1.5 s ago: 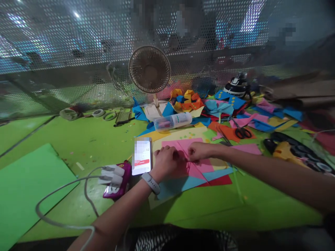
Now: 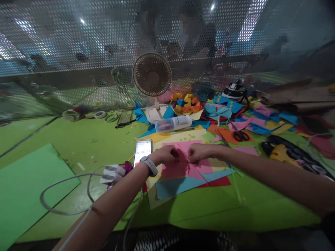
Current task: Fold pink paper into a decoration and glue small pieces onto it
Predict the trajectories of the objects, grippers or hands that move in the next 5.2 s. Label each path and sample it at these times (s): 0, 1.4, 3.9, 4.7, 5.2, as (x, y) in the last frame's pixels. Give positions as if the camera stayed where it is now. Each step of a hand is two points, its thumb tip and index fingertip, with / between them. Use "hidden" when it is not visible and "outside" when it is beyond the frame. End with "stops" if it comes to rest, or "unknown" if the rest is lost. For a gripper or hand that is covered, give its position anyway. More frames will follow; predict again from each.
folded pink paper decoration: (187, 160) (179, 148) (179, 155) (176, 152) (178, 152)
left hand: (177, 162)/(178, 157) (180, 150)/(181, 154) (184, 156)/(184, 155) (182, 154)/(182, 158) (184, 157)/(184, 158)
right hand: (192, 163)/(194, 165) (186, 150)/(189, 153) (192, 175)/(183, 171) (190, 168)/(185, 166) (189, 164)/(187, 164)

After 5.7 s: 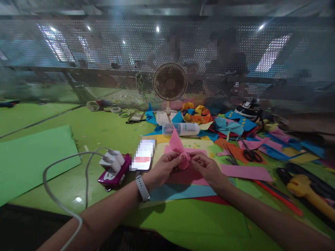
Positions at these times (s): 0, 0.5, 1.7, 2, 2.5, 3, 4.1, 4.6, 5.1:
folded pink paper decoration: (180, 152) (180, 152) (179, 150) (178, 150) (176, 152) (177, 151) (179, 153) (187, 151) (191, 151)
left hand: (185, 157)/(187, 158) (185, 158)/(186, 160) (188, 160)/(187, 165) (188, 160)/(187, 165) (185, 158)/(185, 157) (186, 158)/(185, 161) (192, 169)/(192, 173) (190, 169)/(189, 174) (185, 158)/(185, 159)
right hand: (190, 162)/(190, 165) (190, 163)/(192, 166) (189, 164)/(190, 168) (188, 164)/(189, 168) (191, 160)/(190, 161) (187, 166)/(188, 171) (191, 164)/(194, 172) (197, 156)/(200, 166) (196, 156)/(196, 168)

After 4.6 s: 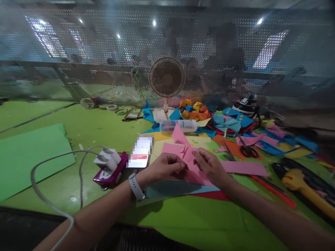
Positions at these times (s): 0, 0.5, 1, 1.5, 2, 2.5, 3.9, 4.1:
folded pink paper decoration: (184, 149) (188, 148) (188, 139) (177, 146) (182, 151) stops
left hand: (188, 167)/(186, 171) (183, 155)/(182, 157) (167, 139)/(178, 143) (178, 149)/(178, 152) (182, 154)/(181, 157) (184, 156)/(181, 161) (185, 162)/(187, 162) (185, 161)/(186, 163)
right hand: (194, 153)/(197, 163) (194, 154)/(193, 165) (204, 143)/(202, 147) (187, 161)/(184, 169) (194, 172)/(182, 167) (190, 176)/(183, 173) (187, 165)/(187, 170) (188, 165)/(187, 171)

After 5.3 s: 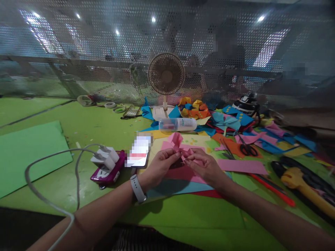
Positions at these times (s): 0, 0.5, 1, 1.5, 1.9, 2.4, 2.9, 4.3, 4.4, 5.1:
folded pink paper decoration: (180, 148) (182, 148) (181, 149) (181, 149) (179, 149) (181, 151) (181, 150) (186, 153) (187, 154) (192, 166)
left hand: (183, 154)/(185, 155) (180, 152)/(184, 156) (186, 158)/(186, 159) (186, 158)/(185, 161) (181, 152)/(182, 148) (182, 154)/(181, 150) (182, 154)/(179, 153) (188, 163)/(183, 166) (188, 163)/(182, 166) (179, 166)/(176, 168)
right hand: (187, 162)/(185, 163) (188, 163)/(187, 165) (187, 163)/(187, 167) (187, 164)/(187, 167) (186, 160)/(185, 161) (187, 158)/(182, 165) (189, 157)/(193, 168) (191, 164)/(189, 171) (191, 165)/(189, 172) (197, 149)/(202, 159)

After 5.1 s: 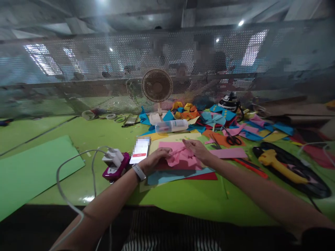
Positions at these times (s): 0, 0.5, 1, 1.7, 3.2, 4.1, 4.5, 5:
folded pink paper decoration: (181, 155) (180, 152) (181, 147) (178, 142) (177, 154) stops
left hand: (172, 157)/(170, 159) (175, 150)/(175, 155) (172, 145)/(175, 148) (174, 147)/(177, 148) (157, 135)/(166, 140) (156, 135)/(163, 141) (158, 137)/(164, 143) (159, 138)/(165, 143)
right hand: (184, 142)/(190, 150) (183, 144)/(191, 151) (186, 141)/(186, 149) (177, 163)/(173, 151) (211, 125)/(210, 129) (229, 151)/(228, 153) (223, 141)/(227, 144) (217, 141)/(220, 144)

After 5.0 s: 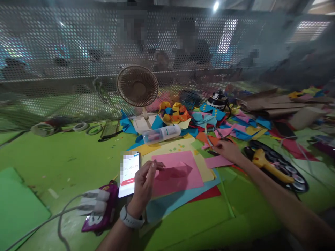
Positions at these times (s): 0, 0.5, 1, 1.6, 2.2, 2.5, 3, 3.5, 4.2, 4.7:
folded pink paper decoration: (174, 171) (178, 169) (180, 179) (182, 185) (181, 194) (181, 195) (176, 168) (177, 171) (177, 165) (170, 157)
flat pink paper sheet: (175, 172) (176, 172) (178, 182) (178, 189) (177, 197) (177, 198) (172, 170) (173, 173) (171, 169) (172, 168)
metal tweezers: (210, 143) (214, 142) (207, 151) (207, 154) (207, 154) (209, 148) (206, 154) (192, 145) stops
left hand: (155, 165)/(164, 169) (175, 183)/(167, 157) (177, 197)/(174, 169) (176, 214)/(178, 180) (176, 234)/(177, 194) (179, 235)/(178, 194) (178, 194)/(173, 167) (177, 196)/(172, 169) (169, 174)/(170, 164) (165, 161)/(163, 147)
right hand: (213, 147)/(217, 150) (216, 141)/(217, 140) (212, 152)/(207, 150) (209, 160)/(207, 156) (212, 157)/(207, 155) (216, 153)/(210, 148) (213, 158)/(205, 153) (193, 151)/(190, 138) (207, 153)/(206, 150) (203, 142)/(200, 143)

